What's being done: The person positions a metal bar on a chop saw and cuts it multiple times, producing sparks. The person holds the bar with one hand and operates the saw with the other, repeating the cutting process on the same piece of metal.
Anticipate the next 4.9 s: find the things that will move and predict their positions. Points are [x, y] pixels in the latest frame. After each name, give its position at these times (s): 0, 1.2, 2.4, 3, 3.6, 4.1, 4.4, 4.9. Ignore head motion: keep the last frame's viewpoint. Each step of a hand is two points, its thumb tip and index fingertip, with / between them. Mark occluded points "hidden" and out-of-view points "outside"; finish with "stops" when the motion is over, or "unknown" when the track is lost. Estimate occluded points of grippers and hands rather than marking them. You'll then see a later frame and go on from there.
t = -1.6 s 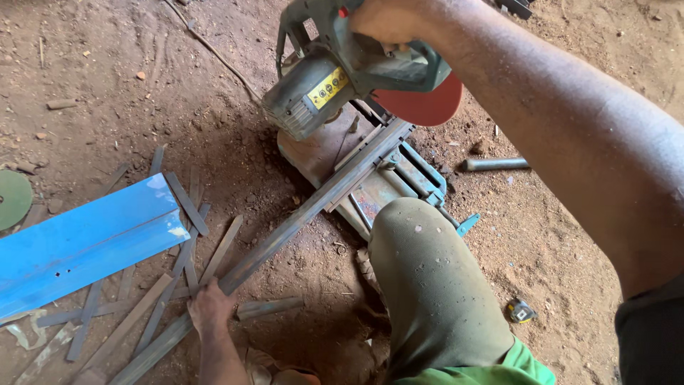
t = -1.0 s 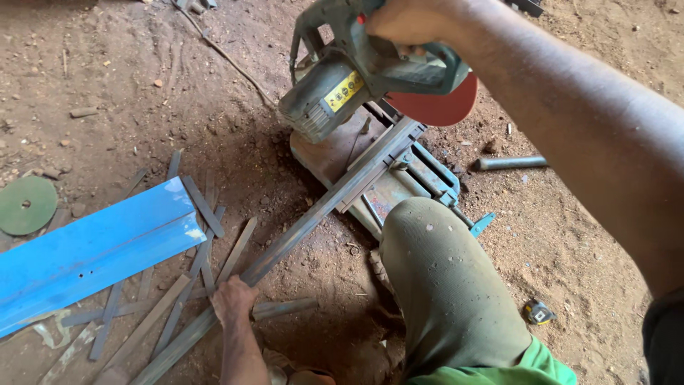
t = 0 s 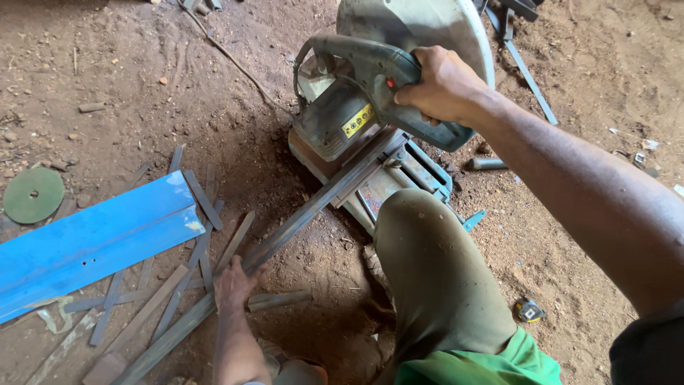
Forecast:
long metal bar: [267, 248] [265, 247] [270, 251] [272, 252] [272, 252] [277, 255] stops
chop saw with pivoting head: [383, 94] [376, 100] [380, 109] [382, 111] [383, 115] [389, 119] stops
left hand: [267, 266]/[239, 260] [268, 260]/[250, 250] [273, 265]/[256, 253] [274, 265]/[258, 255] [274, 266]/[257, 255] [277, 267]/[261, 257] stops
right hand: [397, 99]/[404, 83] [389, 104]/[397, 87] [396, 114]/[402, 99] [399, 118]/[406, 102] [400, 121]/[408, 107] [407, 126]/[414, 110] stops

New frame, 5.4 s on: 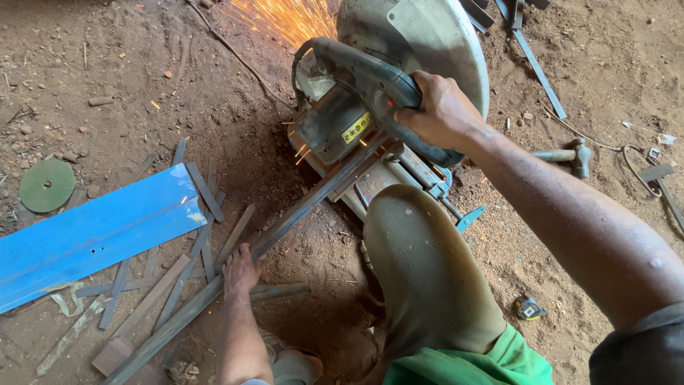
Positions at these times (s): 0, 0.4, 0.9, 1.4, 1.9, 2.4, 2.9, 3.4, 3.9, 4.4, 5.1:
chop saw with pivoting head: [381, 107] [379, 107] [377, 108] [376, 107] [376, 106] [376, 107] [377, 107] [379, 107] [379, 107] [381, 107] [365, 73]
right hand: [400, 116]/[407, 101] [399, 116]/[408, 99] [398, 117]/[404, 101] [398, 117]/[403, 99] [399, 116]/[403, 99] [400, 118]/[404, 102] [402, 118]/[405, 100] [403, 118]/[408, 101] [405, 118]/[408, 99] [405, 118]/[409, 100] [376, 59]/[389, 36]

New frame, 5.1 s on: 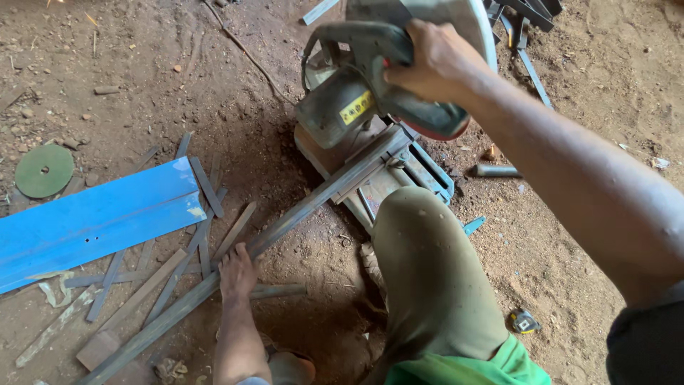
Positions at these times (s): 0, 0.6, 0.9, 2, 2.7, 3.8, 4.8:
long metal bar: [261, 243] [262, 245] [276, 229] [267, 234] stops
chop saw with pivoting head: [379, 83] [369, 69] [391, 65] [398, 104] [395, 107] [387, 104] [390, 109]
left hand: [261, 260]/[243, 247] [306, 217]/[289, 202] [297, 235]/[269, 216] [282, 240]/[258, 232] [279, 238]/[257, 228] stops
right hand: [391, 71]/[405, 49] [356, 27]/[380, 34] [380, 27]/[389, 38] [412, 110]/[418, 98] [408, 116]/[416, 100] [403, 112]/[410, 96] [407, 117]/[413, 100]

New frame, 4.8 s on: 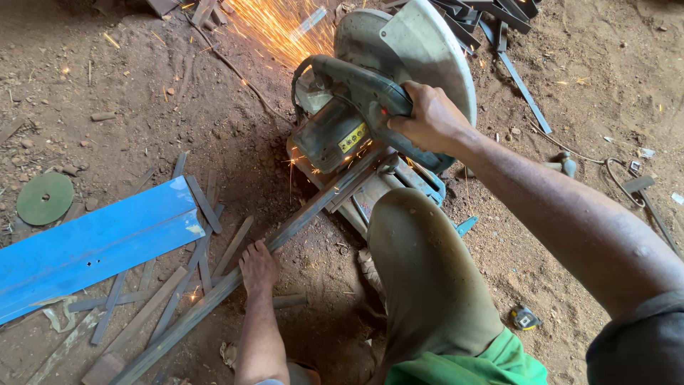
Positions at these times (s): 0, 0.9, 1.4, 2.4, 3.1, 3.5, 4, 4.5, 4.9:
long metal bar: [262, 251] [266, 254] [268, 257] [273, 260] [272, 262] [274, 264] stops
chop saw with pivoting head: [375, 117] [374, 119] [381, 123] [388, 125] [389, 126] [390, 127] [391, 126] stops
left hand: [277, 249]/[259, 245] [282, 251]/[263, 248] [288, 252]/[269, 248] [294, 252]/[276, 248] [295, 251]/[276, 249] [296, 255]/[278, 251] stops
right hand: [391, 123]/[396, 107] [391, 126]/[396, 110] [398, 131]/[405, 118] [408, 132]/[412, 115] [409, 133]/[414, 116] [409, 134]/[415, 119] [412, 133]/[416, 116] [412, 138]/[416, 118] [416, 138]/[420, 119]

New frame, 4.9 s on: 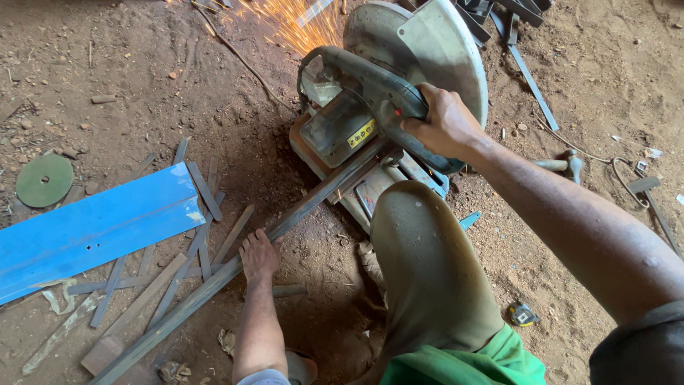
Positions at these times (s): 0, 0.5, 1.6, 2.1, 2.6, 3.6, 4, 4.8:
long metal bar: [255, 246] [258, 247] [253, 247] [251, 246] [247, 246] [244, 244] [247, 243] [242, 246]
chop saw with pivoting head: [386, 114] [389, 117] [390, 118] [391, 119] [372, 78] [357, 67] [361, 76] [368, 102]
left hand: [279, 238]/[261, 235] [280, 240]/[263, 235] [276, 240]/[256, 233] [274, 239]/[253, 233] [262, 248]/[238, 241] [241, 259]/[217, 256] [255, 251]/[229, 253] [253, 250]/[228, 250]
right hand: [407, 124]/[411, 105] [411, 126]/[414, 107] [412, 129]/[415, 110] [412, 128]/[415, 109] [372, 57]/[383, 47] [346, 25]/[355, 41] [356, 47]/[360, 34] [380, 110]/[387, 101]

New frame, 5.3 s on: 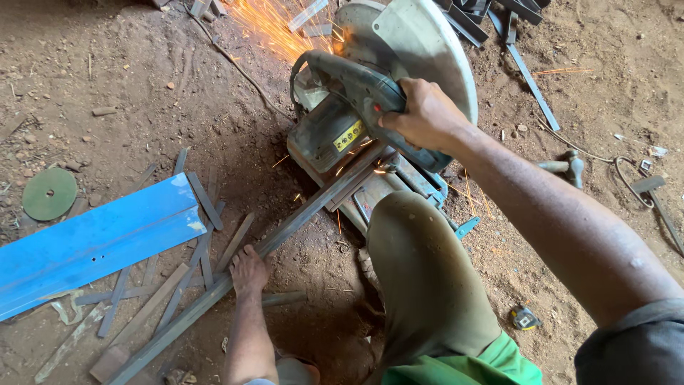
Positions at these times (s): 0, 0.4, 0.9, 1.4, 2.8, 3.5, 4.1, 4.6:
long metal bar: [260, 251] [260, 251] [260, 252] [263, 253] [269, 252] [275, 258] [273, 266] [276, 266]
chop saw with pivoting head: [371, 112] [370, 113] [369, 112] [369, 115] [374, 94] [380, 122] [386, 138] [385, 137]
left hand: [274, 252]/[251, 252] [274, 252]/[250, 253] [274, 252]/[251, 252] [275, 254]/[251, 253] [275, 258]/[258, 250] [281, 266]/[263, 260] [282, 269]/[267, 259] [287, 266]/[269, 259]
right hand: [384, 122]/[391, 112] [384, 121]/[392, 109] [384, 120]/[392, 109] [386, 125]/[394, 115] [362, 76]/[369, 69] [392, 130]/[397, 121] [403, 150]/[408, 133] [403, 149]/[409, 132]

